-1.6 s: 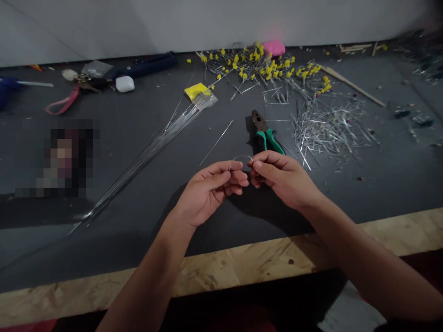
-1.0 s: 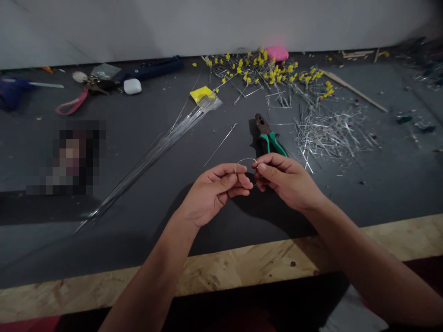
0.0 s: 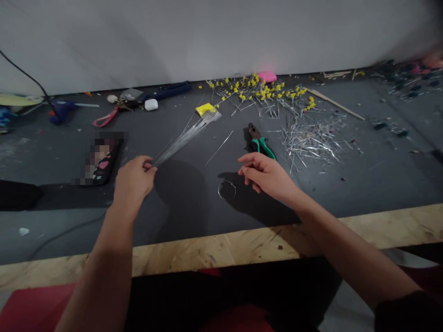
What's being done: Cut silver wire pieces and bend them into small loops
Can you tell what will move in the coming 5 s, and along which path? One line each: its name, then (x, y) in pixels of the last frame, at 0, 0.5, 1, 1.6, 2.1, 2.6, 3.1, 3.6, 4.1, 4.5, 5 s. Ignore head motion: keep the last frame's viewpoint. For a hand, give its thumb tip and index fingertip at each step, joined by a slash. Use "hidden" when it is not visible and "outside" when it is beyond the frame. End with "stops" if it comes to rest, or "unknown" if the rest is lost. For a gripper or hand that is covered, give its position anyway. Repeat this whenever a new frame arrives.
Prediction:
green-handled pliers: (260, 145) (261, 148) (269, 149) hidden hidden (264, 214) (264, 212) (264, 212) (256, 223) (250, 230) (248, 228)
straight silver wire piece: hidden hidden hidden hidden (169, 138) (241, 173) (232, 162) (246, 186) (243, 193) (239, 202) (236, 199)
left hand: (156, 168)/(154, 161) (152, 171)/(155, 166) (147, 177)/(151, 170) (142, 177)/(149, 170) (143, 177)/(150, 168) (203, 196)/(214, 190) (187, 194)/(196, 187) (191, 213)/(202, 209) (216, 214)/(208, 200) (220, 211)/(219, 207) (215, 210)/(216, 206)
right hand: (243, 172)/(238, 163) (253, 168)/(260, 148) (268, 161)/(271, 149) unknown

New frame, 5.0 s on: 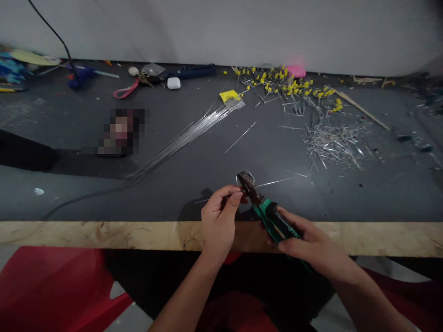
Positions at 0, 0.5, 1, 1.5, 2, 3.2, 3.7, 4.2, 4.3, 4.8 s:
green-handled pliers: (271, 215) (270, 215) (270, 219) (268, 224) (271, 228) hidden (343, 192) stops
straight silver wire piece: (262, 185) (262, 184) (264, 187) (265, 192) (272, 195) (261, 181) (264, 221) (244, 214) (245, 215) (244, 206)
straight silver wire piece: hidden hidden hidden hidden hidden (195, 209) (287, 220) (287, 213) (289, 233) (255, 230)
left hand: (239, 193)/(239, 190) (238, 194)/(239, 190) (240, 197)/(241, 193) (240, 202)/(240, 199) (245, 208)/(246, 206) (229, 195)/(229, 196) (274, 223)/(275, 226) (278, 234)/(274, 233) (279, 235)/(276, 233) (269, 224)/(278, 221)
right hand: (276, 243)/(260, 220) (277, 245)/(260, 219) (274, 248)/(260, 231) (272, 252)/(260, 236) (275, 256)/(270, 251) unknown

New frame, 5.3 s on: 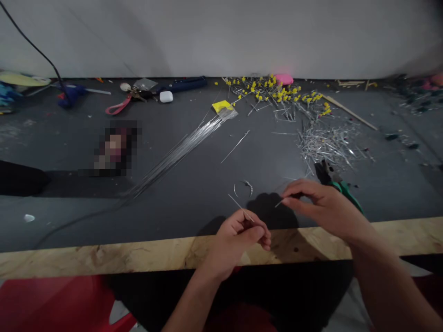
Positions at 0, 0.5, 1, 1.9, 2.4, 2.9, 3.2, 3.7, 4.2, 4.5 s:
small silver wire loop: (243, 189) (243, 189) (247, 181) (253, 167) (252, 176) (250, 181) (251, 184) (253, 190) stops
straight silver wire piece: (244, 210) (255, 212) (258, 171) (269, 172) (265, 173) (260, 173) (264, 170) (264, 175) stops
straight silver wire piece: (289, 196) (264, 135) (264, 132) stops
left hand: (265, 228)/(263, 228) (270, 233)/(270, 232) (262, 195)/(262, 193) (252, 161)/(250, 163) (251, 168)/(252, 173) (249, 173)/(247, 180) (248, 174)/(247, 180) (251, 180)/(251, 186) stops
right hand: (283, 199)/(281, 197) (262, 147)/(259, 141) (253, 174)/(254, 180) (261, 165)/(260, 172) (260, 169)/(254, 174) (257, 172)/(250, 176) (259, 169)/(257, 175) (256, 178)/(258, 186) stops

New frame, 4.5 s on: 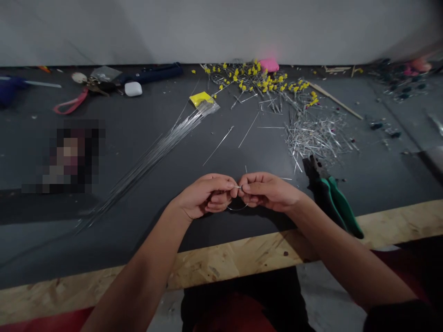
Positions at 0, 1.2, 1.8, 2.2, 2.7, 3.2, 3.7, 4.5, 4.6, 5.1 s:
small silver wire loop: (237, 197) (236, 194) (239, 177) (240, 169) (242, 173) (243, 179) (242, 173) (249, 172) (249, 172) (248, 176)
straight silver wire piece: (247, 183) (246, 182) (252, 172) (256, 171) (255, 172) hidden hidden hidden hidden hidden
left hand: (234, 187)/(233, 196) (233, 180)/(231, 191) (230, 176)/(233, 177) (243, 183)/(237, 151) (249, 188)/(245, 160) (240, 173)/(241, 176) (239, 175)/(240, 177) (243, 181)/(242, 179) (243, 182)/(242, 180) (244, 185)/(245, 184)
right hand: (242, 190)/(243, 195) (240, 184)/(242, 190) (247, 170)/(246, 177) (250, 164)/(253, 171) (248, 165)/(249, 171) (243, 172)/(246, 179) (243, 169)/(243, 174) (245, 176)/(244, 175) stops

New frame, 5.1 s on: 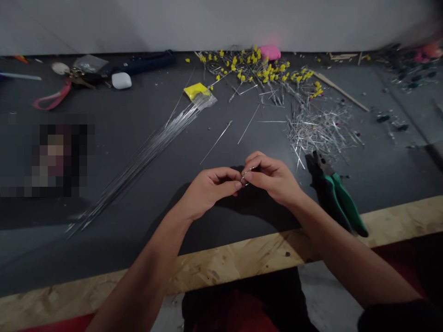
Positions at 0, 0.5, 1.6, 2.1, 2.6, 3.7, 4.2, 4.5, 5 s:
small silver wire loop: (248, 175) (246, 178) (246, 164) (238, 161) (237, 158) (240, 163) (242, 168) stops
straight silver wire piece: hidden hidden (263, 159) hidden hidden (260, 161) (260, 167) stops
left hand: (244, 186)/(245, 185) (244, 191)/(243, 189) (240, 174)/(236, 155) (238, 169)/(229, 155) (235, 166)/(225, 158) (235, 167)/(230, 158) (236, 169)/(233, 161) (240, 172)/(236, 164) (240, 171)/(236, 164)
right hand: (244, 176)/(246, 178) (244, 180)/(248, 182) (252, 156)/(246, 161) (246, 166)/(240, 165) (242, 169)/(239, 167) (248, 156)/(247, 170) (250, 168)/(249, 169) (253, 170)/(256, 172) (252, 166)/(255, 170)

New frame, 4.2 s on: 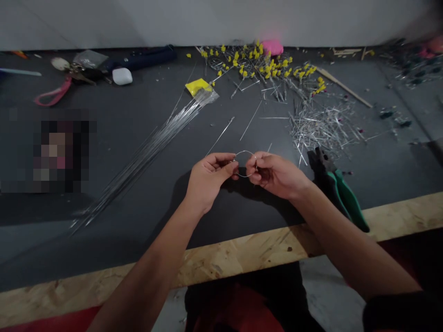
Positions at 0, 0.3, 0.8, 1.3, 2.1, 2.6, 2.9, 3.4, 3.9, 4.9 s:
small silver wire loop: (245, 163) (248, 165) (247, 166) (247, 165) (245, 161) (244, 159) (244, 160) (239, 152) (237, 155) (240, 156)
left hand: (239, 164)/(235, 157) (243, 168)/(239, 160) (243, 167)/(238, 160) (243, 167)/(238, 159) (240, 163)/(234, 156) (240, 163)/(234, 156) (239, 163)/(232, 155) (237, 161)/(227, 151) (236, 163)/(229, 146) (237, 165)/(233, 149)
right hand: (253, 164)/(252, 165) (256, 165)/(259, 167) (255, 161)/(258, 165) (255, 162)/(261, 166) (253, 166)/(255, 167) (253, 162)/(256, 162) (253, 163)/(254, 162) (250, 157)/(246, 158) stops

